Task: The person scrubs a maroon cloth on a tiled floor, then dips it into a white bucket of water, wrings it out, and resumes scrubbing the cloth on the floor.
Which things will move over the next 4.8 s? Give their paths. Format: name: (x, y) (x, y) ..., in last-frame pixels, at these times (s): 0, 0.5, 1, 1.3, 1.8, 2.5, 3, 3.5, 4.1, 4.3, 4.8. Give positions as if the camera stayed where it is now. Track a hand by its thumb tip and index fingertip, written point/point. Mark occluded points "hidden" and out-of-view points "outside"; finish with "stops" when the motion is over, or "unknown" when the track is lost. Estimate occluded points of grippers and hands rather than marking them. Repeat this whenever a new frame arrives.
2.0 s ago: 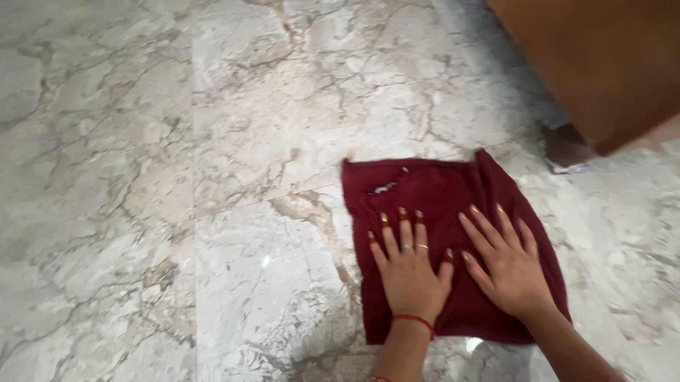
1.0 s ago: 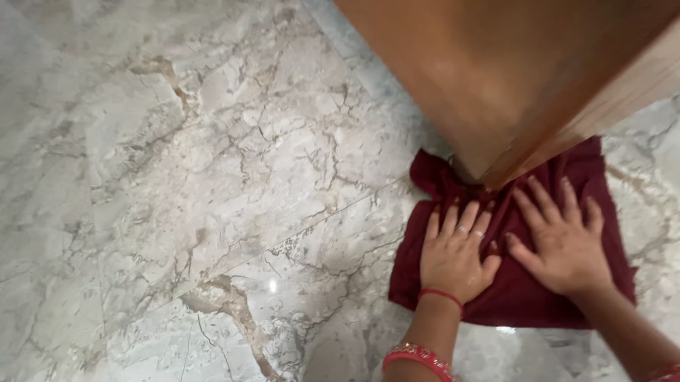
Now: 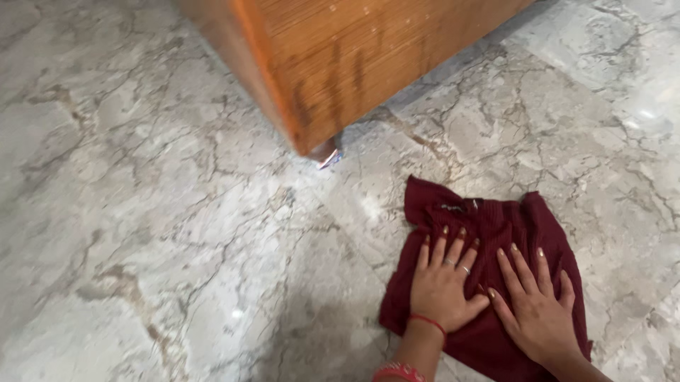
maroon ribbed cloth: (489, 278) (447, 160) (426, 136) (431, 145) (555, 227) outside (610, 146) (500, 127) (521, 163) (575, 181) outside
left hand: (487, 296)/(473, 241) (428, 167)/(417, 131) (406, 137)/(389, 113) (418, 154)/(398, 124) (555, 233)/(522, 196) outside (592, 142)/(588, 108) (473, 129)/(459, 97) (514, 167)/(486, 138) (570, 189)/(540, 155) (673, 203)/(661, 158)
right hand: (493, 296)/(503, 253) (440, 161)/(451, 130) (410, 130)/(411, 104) (427, 149)/(429, 121) (569, 235)/(573, 201) outside (601, 142)/(622, 114) (496, 127)/(506, 100) (532, 171)/(532, 142) (591, 188)/(592, 158) outside

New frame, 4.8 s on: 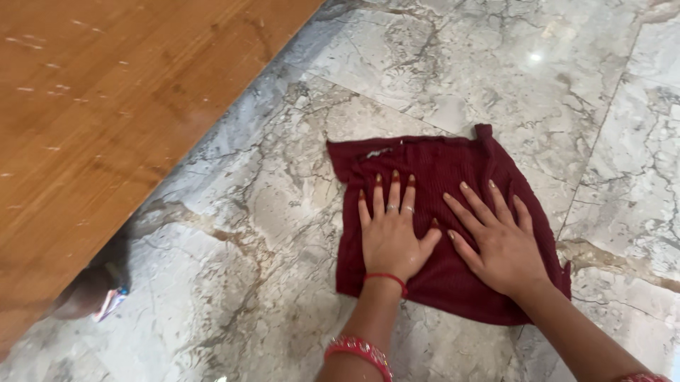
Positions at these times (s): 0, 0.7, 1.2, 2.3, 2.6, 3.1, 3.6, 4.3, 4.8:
maroon ribbed cloth: (446, 225) (318, 155) (243, 219) (535, 317) (532, 291) (381, 227) (324, 367) outside outside
left hand: (438, 229)/(408, 177) (299, 161)/(283, 119) (222, 220)/(201, 195) (558, 355)/(500, 283) (527, 309)/(500, 245) (365, 235)/(344, 195) outside/(266, 350) outside outside
right hand: (454, 236)/(449, 196) (311, 166)/(315, 125) (232, 250)/(230, 199) (539, 355)/(568, 298) (517, 298)/(539, 246) (374, 232)/(376, 188) (321, 379)/(311, 320) outside outside

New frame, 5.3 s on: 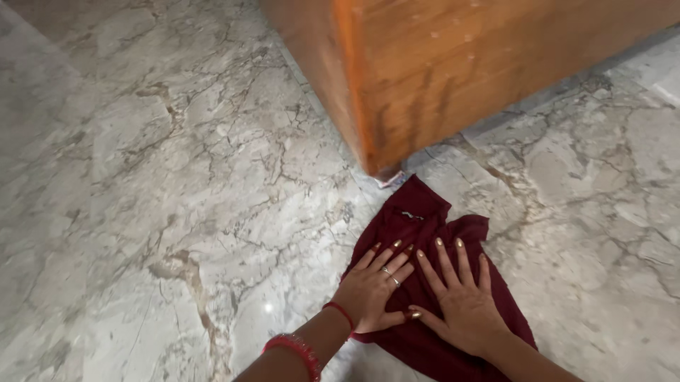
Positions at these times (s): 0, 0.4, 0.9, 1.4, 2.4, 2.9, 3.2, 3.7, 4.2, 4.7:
maroon ribbed cloth: (430, 284) (347, 270) (322, 262) (370, 294) (547, 308) (544, 306) (529, 295) (530, 309) (634, 370) outside
left hand: (411, 315)/(407, 261) (330, 296)/(315, 253) (293, 292)/(274, 254) (364, 316)/(346, 273) (530, 327)/(534, 276) (525, 322)/(536, 274) (505, 299)/(516, 256) (508, 318)/(493, 270) (616, 381)/(587, 325) outside
right hand: (411, 309)/(417, 248) (331, 287)/(320, 239) (305, 278)/(311, 240) (375, 311)/(374, 274) (549, 336)/(578, 309) (529, 334)/(571, 306) (517, 308)/(547, 275) (533, 329)/(543, 287) outside/(650, 343) outside

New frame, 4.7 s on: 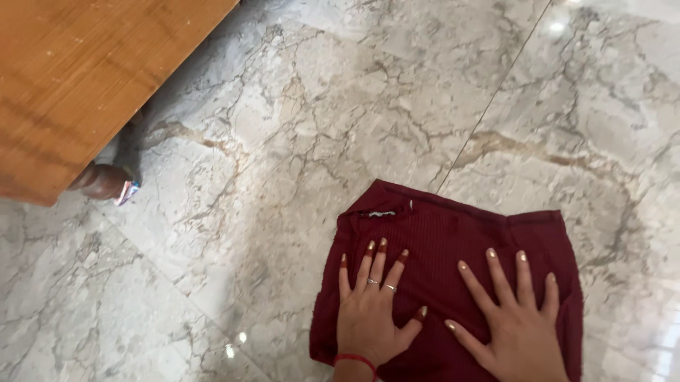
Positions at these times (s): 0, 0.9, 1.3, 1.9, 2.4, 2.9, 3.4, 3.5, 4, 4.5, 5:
maroon ribbed cloth: (450, 292) (430, 154) (433, 131) (400, 82) (409, 17) (356, 58) (275, 102) (269, 99) (253, 57) (374, 85) (375, 54)
left hand: (421, 308)/(399, 251) (404, 174)/(399, 132) (408, 150)/(402, 110) (382, 87)/(371, 63) (404, 26)/(382, 5) (341, 65)/(333, 44) (260, 132)/(237, 97) (255, 129)/(234, 92) (232, 85)/(205, 54) (366, 124)/(338, 96) (375, 78)/(347, 37)
right hand: (449, 319)/(463, 260) (423, 166)/(444, 118) (424, 144)/(440, 98) (388, 81)/(399, 43) (397, 19)/outside (348, 65)/(361, 33) (278, 108)/(266, 68) (272, 102)/(261, 64) (257, 57)/(246, 20) (381, 91)/(374, 47) (379, 67)/(376, 23)

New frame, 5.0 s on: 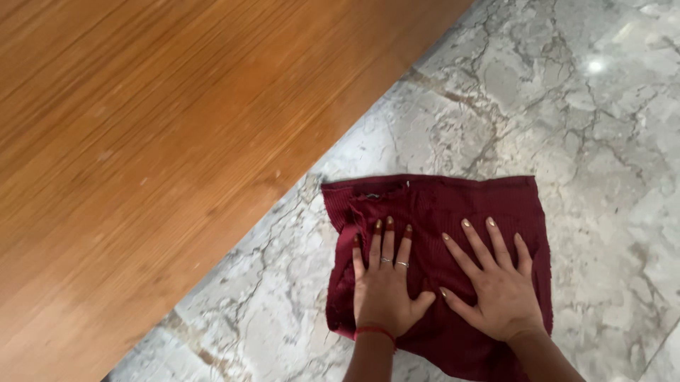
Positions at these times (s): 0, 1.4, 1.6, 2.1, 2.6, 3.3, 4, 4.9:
maroon ribbed cloth: (440, 271) (340, 194) (360, 259) (389, 357) (401, 238) (417, 260) outside (517, 337)
left hand: (434, 294)/(405, 228) (330, 206)/(316, 164) (352, 281)/(333, 235) outside/(384, 322) (395, 250)/(386, 207) (408, 276)/(396, 233) outside/(469, 375) (499, 359)/(497, 296)
right hand: (443, 292)/(448, 236) (341, 210)/(348, 175) (359, 277)/(365, 239) outside/(397, 352) (402, 264)/(406, 231) (418, 276)/(423, 240) outside (510, 354)/(528, 311)

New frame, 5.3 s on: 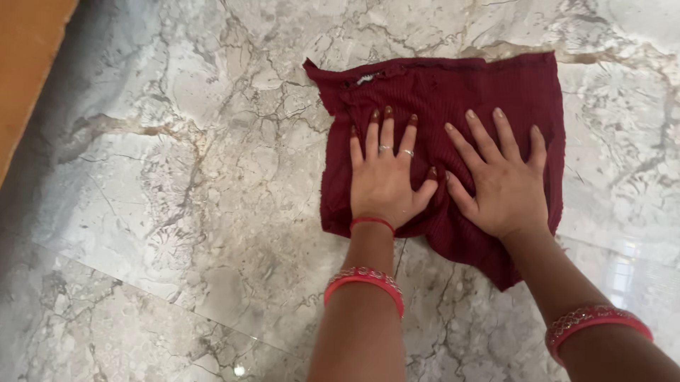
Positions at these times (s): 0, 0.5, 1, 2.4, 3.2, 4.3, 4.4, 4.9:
maroon ribbed cloth: (442, 161) (499, 270) (564, 242) (609, 144) (579, 250) (595, 84) (600, 65) (582, 147)
left hand: (433, 175)/(411, 116) (480, 300)/(459, 242) (540, 267)/(526, 198) (573, 169)/(583, 96) (550, 272)/(553, 212) (551, 108)/(576, 31) (555, 91)/(581, 16) (549, 179)/(553, 116)
right hand: (446, 175)/(447, 125) (499, 297)/(516, 243) (567, 266)/(591, 204) (604, 170)/(639, 104) (579, 284)/(622, 237) (590, 108)/(620, 44) (596, 93)/(624, 29) (572, 176)/(609, 122)

